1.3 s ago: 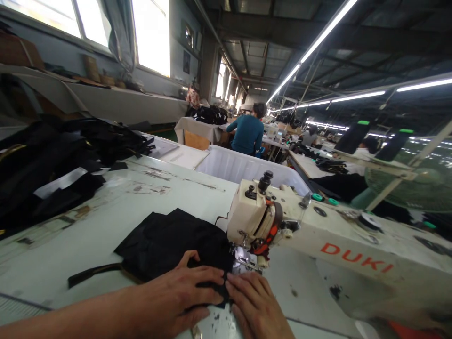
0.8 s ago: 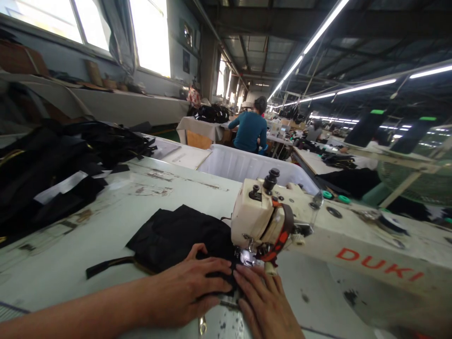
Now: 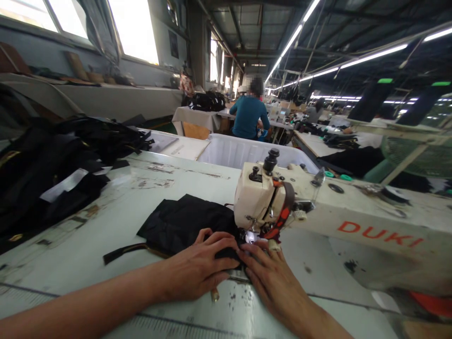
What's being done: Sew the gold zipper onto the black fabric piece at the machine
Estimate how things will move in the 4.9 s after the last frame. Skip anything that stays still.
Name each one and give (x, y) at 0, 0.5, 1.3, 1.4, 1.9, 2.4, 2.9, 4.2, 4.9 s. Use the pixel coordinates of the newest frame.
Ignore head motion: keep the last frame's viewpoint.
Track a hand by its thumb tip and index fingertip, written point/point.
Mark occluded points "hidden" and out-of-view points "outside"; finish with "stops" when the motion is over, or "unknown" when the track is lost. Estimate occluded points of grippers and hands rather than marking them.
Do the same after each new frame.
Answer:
black fabric piece with gold zipper: (189, 226) (189, 227) (189, 227) (188, 226) (189, 225) (190, 220) (192, 221) (194, 210) (195, 208)
left hand: (225, 274)/(241, 269) (228, 276)/(245, 269) (229, 276)/(246, 269) (228, 274)/(245, 268) (229, 273)/(243, 268) (233, 262)/(247, 256) (233, 262)/(245, 255) (235, 249)/(242, 249) (235, 241)/(242, 244)
right hand: (250, 269)/(237, 251) (255, 269)/(233, 247) (265, 273)/(242, 261) (266, 272)/(243, 256) (263, 268)/(241, 252) (269, 265)/(248, 246) (265, 266)/(244, 257) (260, 266)/(245, 251) (258, 264)/(243, 245)

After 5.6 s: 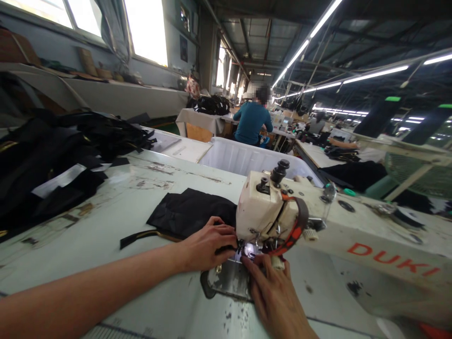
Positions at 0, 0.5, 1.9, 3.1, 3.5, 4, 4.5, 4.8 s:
black fabric piece with gold zipper: (194, 215) (194, 220) outside outside outside outside outside outside
left hand: (234, 254)/(238, 253) (204, 272)/(222, 228) outside/(125, 312) outside outside outside outside outside
right hand: (258, 277)/(243, 258) (261, 278)/(247, 262) outside/(211, 320) outside outside outside outside unknown

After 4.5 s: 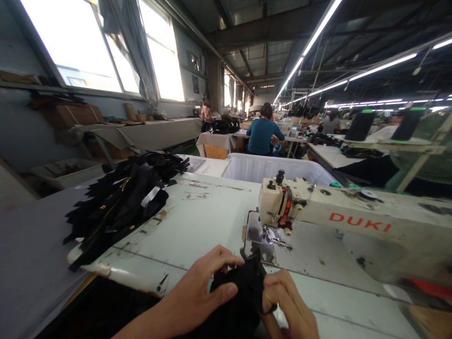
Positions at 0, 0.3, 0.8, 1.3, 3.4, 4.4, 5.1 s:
black fabric piece with gold zipper: (240, 299) (240, 301) (226, 291) (232, 299) (251, 308) (250, 321) (248, 336)
left hand: (236, 293)/(246, 275) (233, 280)/(243, 284) (227, 259)/(231, 250) (223, 259)/(233, 260) (240, 275)/(244, 288) (252, 315)/(248, 301) (251, 334)/(252, 308)
right hand: (265, 298)/(267, 318) (265, 301)/(271, 313) (253, 293)/(262, 302) (266, 299)/(272, 307) (274, 307)/(263, 303) (282, 295)/(278, 309) (283, 335)/(300, 336)

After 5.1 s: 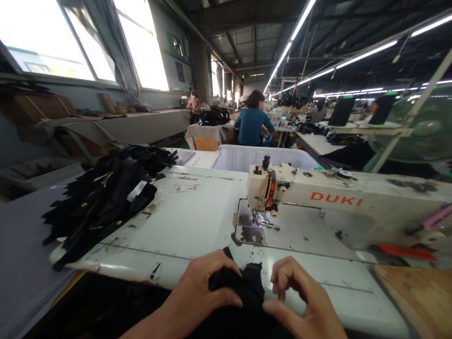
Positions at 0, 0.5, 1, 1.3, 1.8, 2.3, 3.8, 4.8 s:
black fabric piece with gold zipper: (237, 303) (232, 321) (213, 307) (179, 216) (215, 226) (211, 224) (217, 215) (217, 214)
left hand: (239, 302)/(239, 281) (232, 307)/(232, 291) (213, 259)/(215, 270) (203, 220)/(215, 216) (249, 247)/(249, 247) (246, 239)/(249, 243) (248, 237)/(251, 224) (246, 230)/(252, 229)

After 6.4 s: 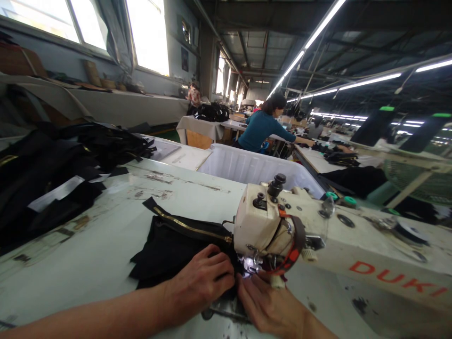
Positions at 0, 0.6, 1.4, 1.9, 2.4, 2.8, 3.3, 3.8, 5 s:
left hand: (232, 280)/(233, 286) (232, 288)/(233, 290) (231, 290)/(232, 291) (232, 290)/(232, 291) (232, 289)/(233, 290) (232, 288)/(232, 289) (232, 287)/(232, 290) (230, 287)/(235, 289) (228, 292)/(234, 294)
right hand: (252, 292)/(238, 283) (257, 299)/(239, 279) (242, 296)/(240, 280) (246, 296)/(240, 280) (244, 295)/(240, 282) (246, 295)/(241, 284) (248, 294)/(242, 283) (253, 294)/(248, 283) (256, 302)/(241, 287)

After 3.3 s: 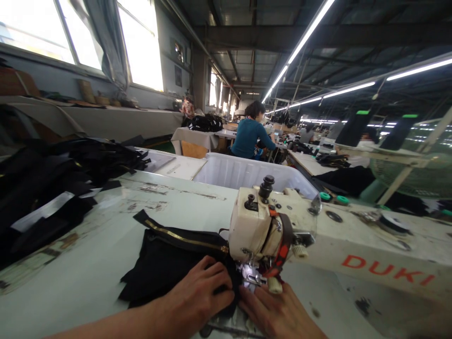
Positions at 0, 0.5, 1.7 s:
right hand: (248, 304)/(242, 294) (253, 303)/(248, 292) (256, 311)/(240, 297)

